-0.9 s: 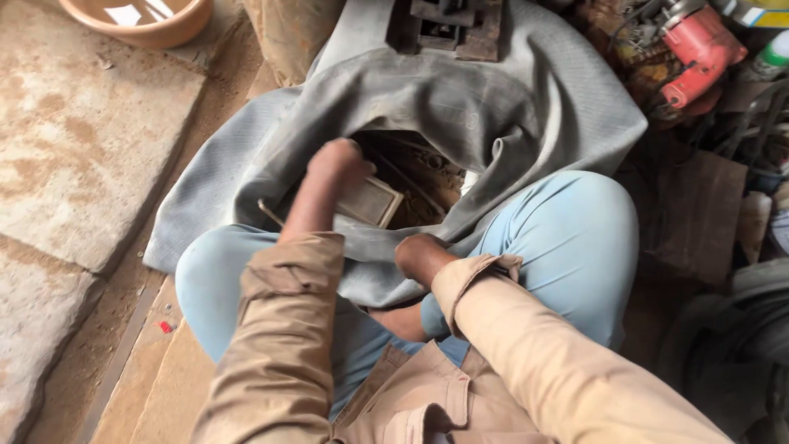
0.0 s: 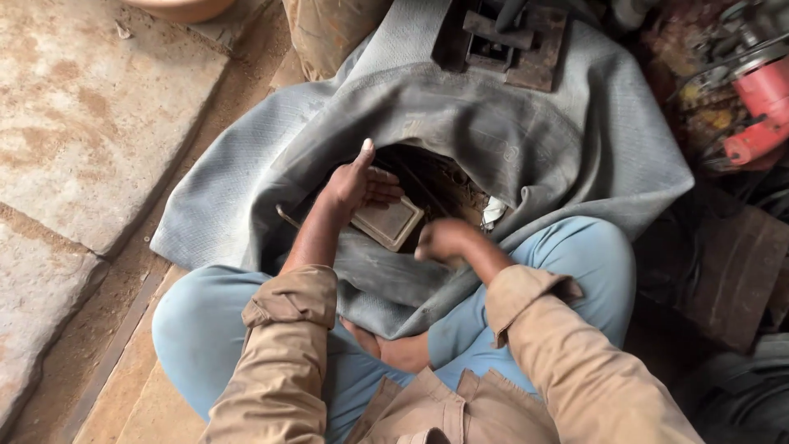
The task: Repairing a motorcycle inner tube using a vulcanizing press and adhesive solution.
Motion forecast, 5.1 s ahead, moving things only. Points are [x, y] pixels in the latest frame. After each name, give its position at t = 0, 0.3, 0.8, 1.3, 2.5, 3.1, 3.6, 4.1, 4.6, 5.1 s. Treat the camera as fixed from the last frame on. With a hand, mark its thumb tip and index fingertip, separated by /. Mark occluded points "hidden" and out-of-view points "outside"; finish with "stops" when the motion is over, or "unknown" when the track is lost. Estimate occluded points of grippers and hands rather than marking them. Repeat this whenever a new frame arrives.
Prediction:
large grey rubber inner tube: [432, 121] [436, 106] [438, 105] stops
small rectangular lidded box: [383, 216] [389, 201] [379, 197] [378, 195] [374, 207] stops
small adhesive tube: hidden hidden hidden hidden hidden [398, 138] [453, 153] [461, 156] [453, 158] [464, 151]
left hand: [371, 140]/[394, 178] [390, 151]/[385, 170] [360, 135]/[346, 151] [313, 151]/[305, 156] [381, 198]/[376, 190] [396, 147]/[392, 137] [458, 161]/[452, 137] [448, 136]/[445, 141] [444, 135]/[447, 138] [450, 128]/[463, 128]
right hand: [418, 253]/[424, 246] [423, 200]/[431, 191] [407, 206]/[420, 190] [409, 207]/[419, 192] [372, 269]/[378, 265] [432, 166]/[436, 151] [452, 179]/[456, 139] [470, 161]/[473, 151] [462, 171]/[466, 155] [471, 165]/[474, 150]

